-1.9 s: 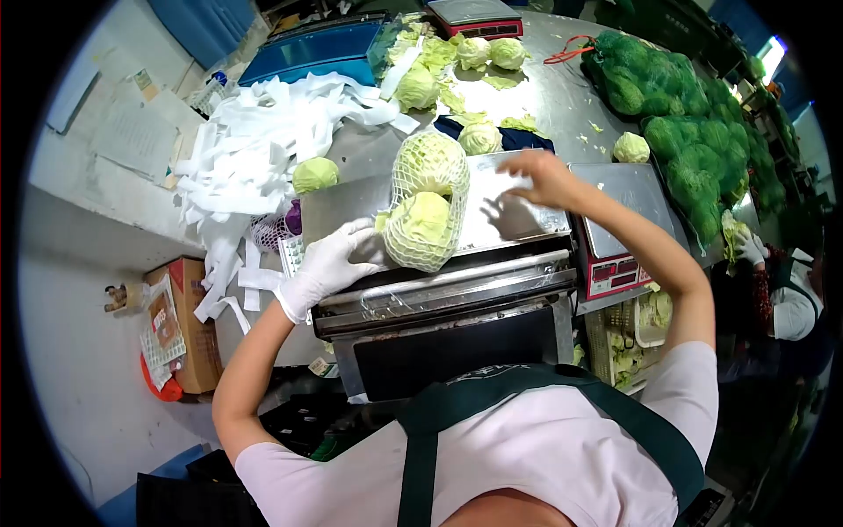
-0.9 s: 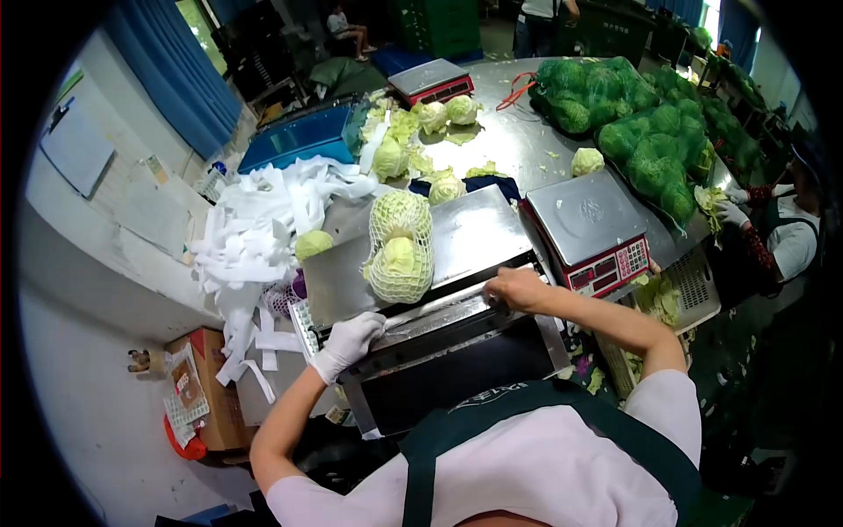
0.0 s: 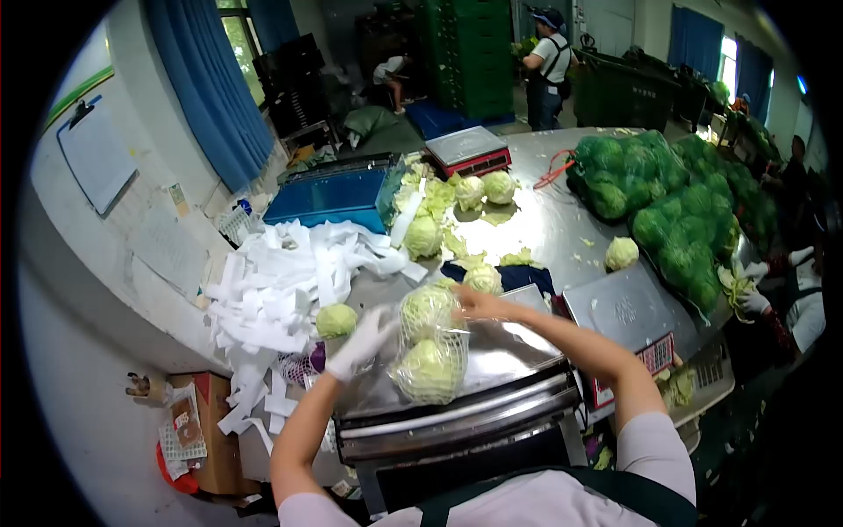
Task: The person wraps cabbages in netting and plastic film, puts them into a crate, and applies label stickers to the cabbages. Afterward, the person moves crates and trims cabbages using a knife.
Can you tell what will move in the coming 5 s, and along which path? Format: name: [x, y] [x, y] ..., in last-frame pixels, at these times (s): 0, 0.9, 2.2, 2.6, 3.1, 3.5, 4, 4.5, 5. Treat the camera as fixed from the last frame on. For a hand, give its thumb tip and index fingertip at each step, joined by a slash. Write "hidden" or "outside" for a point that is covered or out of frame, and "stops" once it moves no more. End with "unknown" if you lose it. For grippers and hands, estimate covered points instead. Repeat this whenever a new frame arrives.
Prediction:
pair of cabbages in white netting: [431, 344] [446, 358] [481, 446] [494, 501] [498, 493] [501, 494] [502, 493] [513, 478] [547, 511]
clear plastic film: [431, 353] [458, 364] [479, 449] [490, 494] [497, 487] [499, 493] [501, 491] [509, 476] [536, 506]
left hand: [394, 321]/[386, 302] [431, 354]/[411, 322] [487, 501]/[451, 432] [467, 462]/[487, 479] [452, 508]/outside [432, 516]/[444, 523] [443, 523]/[444, 525] [483, 479]/[477, 482] [488, 501]/[503, 476]
right hand: [453, 314]/[452, 280] [465, 357]/[464, 356] [521, 487]/[513, 421] [502, 446]/[489, 477] [535, 466]/[545, 475] [539, 458]/[555, 467] [542, 452]/[561, 461] [530, 446]/[536, 447] [577, 479]/[583, 475]

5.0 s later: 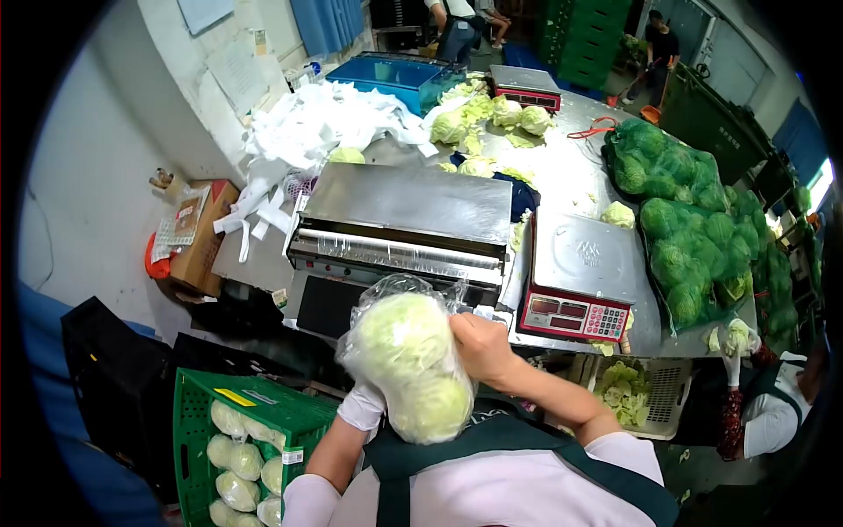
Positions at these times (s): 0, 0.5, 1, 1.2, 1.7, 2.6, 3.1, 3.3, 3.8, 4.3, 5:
pair of cabbages in white netting: [411, 362] [448, 398] [496, 396] [501, 396] [511, 396] [228, 493] outside outside outside outside outside
clear plastic film: [406, 353] [444, 392] [494, 389] [499, 390] [510, 394] hidden hidden hidden hidden hidden hidden
right hand: [445, 327]/[452, 328] [421, 343]/[422, 350] [497, 365]/[493, 372] [645, 365]/[593, 364] [545, 333]/[495, 349] [240, 414]/[249, 412] [257, 447]/[262, 443] [248, 488]/[243, 481] outside [237, 522]/outside [327, 397]/[328, 390]

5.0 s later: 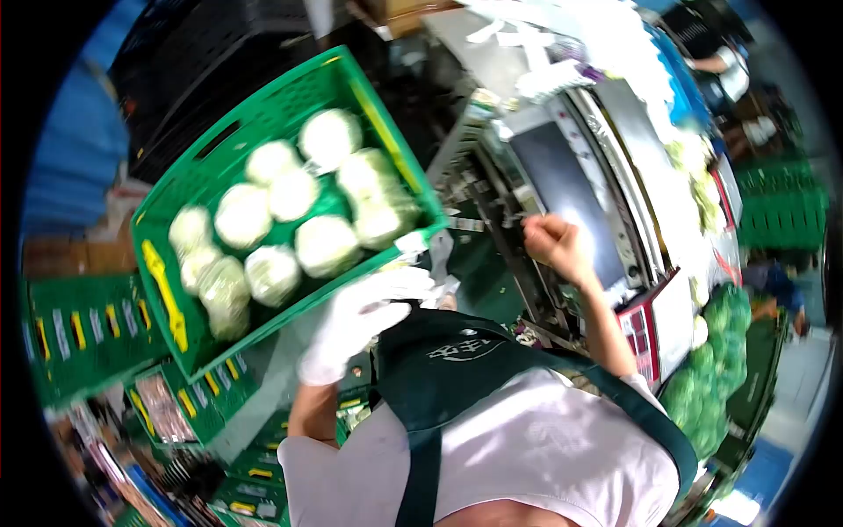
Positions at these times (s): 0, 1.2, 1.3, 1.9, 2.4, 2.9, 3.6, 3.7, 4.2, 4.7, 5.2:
folded strip of product labels: hidden [476, 98] [481, 89] [541, 286] [406, 351] [279, 350] [252, 329] [255, 325] [267, 330] [242, 332] [243, 339]
green and white product label: hidden hidden hidden hidden [410, 304] [323, 146] [329, 134] stops
left hand: [403, 300]/[412, 268] [478, 94]/[475, 97] [483, 87]/[476, 89] [534, 295]/[532, 287] [410, 354]/[395, 342] [280, 346]/[273, 323] [244, 310]/[236, 297] [247, 306]/[240, 304] [267, 331]/[262, 315] [234, 322]/[223, 304] [246, 344]/[239, 332]
right hand: [526, 227]/[524, 221] [573, 325]/[567, 320] [574, 325]/[570, 319] [576, 315]/[573, 274] [412, 302]/[418, 295] [322, 137]/[323, 110] [270, 158]/[282, 124] [243, 229]/[254, 200] [246, 179]/[251, 152] [254, 207]/[258, 198] [210, 217]/[215, 205]

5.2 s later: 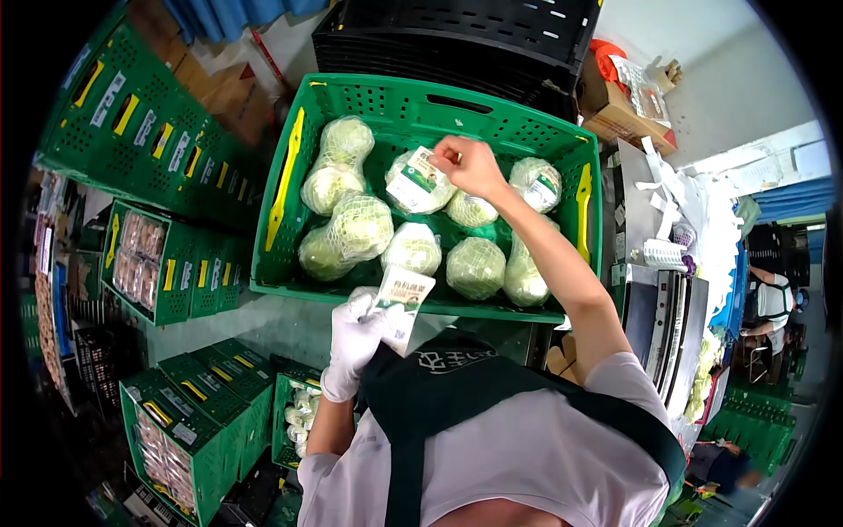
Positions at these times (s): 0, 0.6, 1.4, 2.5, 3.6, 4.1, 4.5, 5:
folded strip of product labels: [402, 306] [383, 308] [267, 314] [259, 338] [368, 343] [354, 354] [389, 339] [417, 302]
green and white product label: hidden hidden hidden [310, 253] [327, 249] stops
green and white product label: hidden hidden hidden hidden hidden [418, 244] [408, 261] [416, 254]
left hand: [404, 313]/[401, 296] [376, 285]/[371, 271] [277, 322]/[278, 299] [273, 350]/[270, 330] [355, 336]/[348, 326] [362, 340]/[355, 310] [386, 316]/[382, 310] [414, 274]/[405, 287]
right hand: [433, 167]/[442, 160] [393, 188]/[404, 156] [337, 150]/[352, 124] [328, 238]/[331, 239] [420, 248]/[411, 231] [419, 231]/[431, 219] [398, 259]/[404, 210] [425, 310]/[425, 291]

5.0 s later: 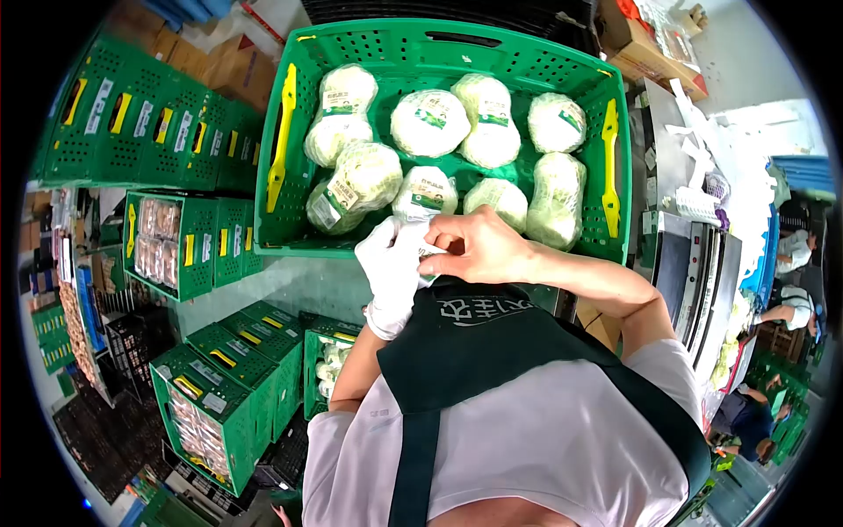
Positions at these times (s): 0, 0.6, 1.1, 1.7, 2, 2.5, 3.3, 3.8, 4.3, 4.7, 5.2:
folded strip of product labels: [421, 253] [460, 241] [450, 215] [534, 232] [508, 244] [558, 240] [713, 265] [648, 183] stops
white sheet of small green stickers: [695, 204] [695, 204] [695, 204] [695, 204] [695, 204] [695, 204] [695, 204] [695, 204] [698, 208] [736, 192] [695, 185]
green and white product label: hidden [499, 187] [493, 217] [499, 210] stops
green and white product label: hidden hidden hidden [546, 177] [564, 201] [564, 208] stops
left hand: [417, 223]/[408, 237] [450, 257]/[447, 246] [424, 216]/[423, 203] [528, 240]/[517, 207] [494, 230]/[501, 197] [548, 237]/[564, 213] [714, 245]/[711, 248] [657, 179]/[642, 168] [691, 199]/[692, 184] [725, 181]/[722, 174] [690, 186]/[681, 138]
right hand: [429, 262]/[429, 240] [499, 186]/[517, 169] [481, 213]/[481, 177] [570, 179]/[572, 177] [566, 199]/[585, 187] [593, 248]/[577, 221] [683, 315]/[682, 312] [653, 308]/[652, 308] [652, 305]/[652, 305] [665, 304]/[665, 303] [699, 223]/[700, 209]

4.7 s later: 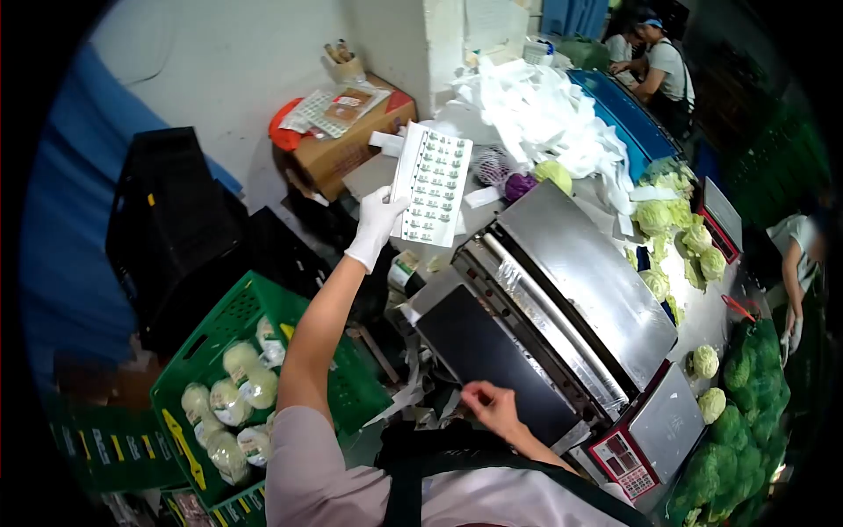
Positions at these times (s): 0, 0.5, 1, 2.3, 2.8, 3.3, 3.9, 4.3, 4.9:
white sheet of small green stickers: [433, 186] [285, 335] [214, 433] [222, 456] [205, 455] [201, 454] [224, 518] outside [219, 500]
left hand: [410, 198]/[408, 193] [261, 361]/[234, 333] [190, 414]/[184, 404] [185, 438]/[188, 445] [173, 444]/[177, 449] [169, 455]/[174, 456] [170, 517]/[175, 512] outside [198, 502]/[198, 498]
right hand: [463, 389]/[467, 386] [328, 350]/[329, 329] [219, 407]/[213, 389] [234, 353]/[242, 350] [287, 326]/[291, 326] [244, 360]/[248, 355] [217, 394]/[222, 387] [224, 399]/[228, 387] [200, 413]/[196, 406]

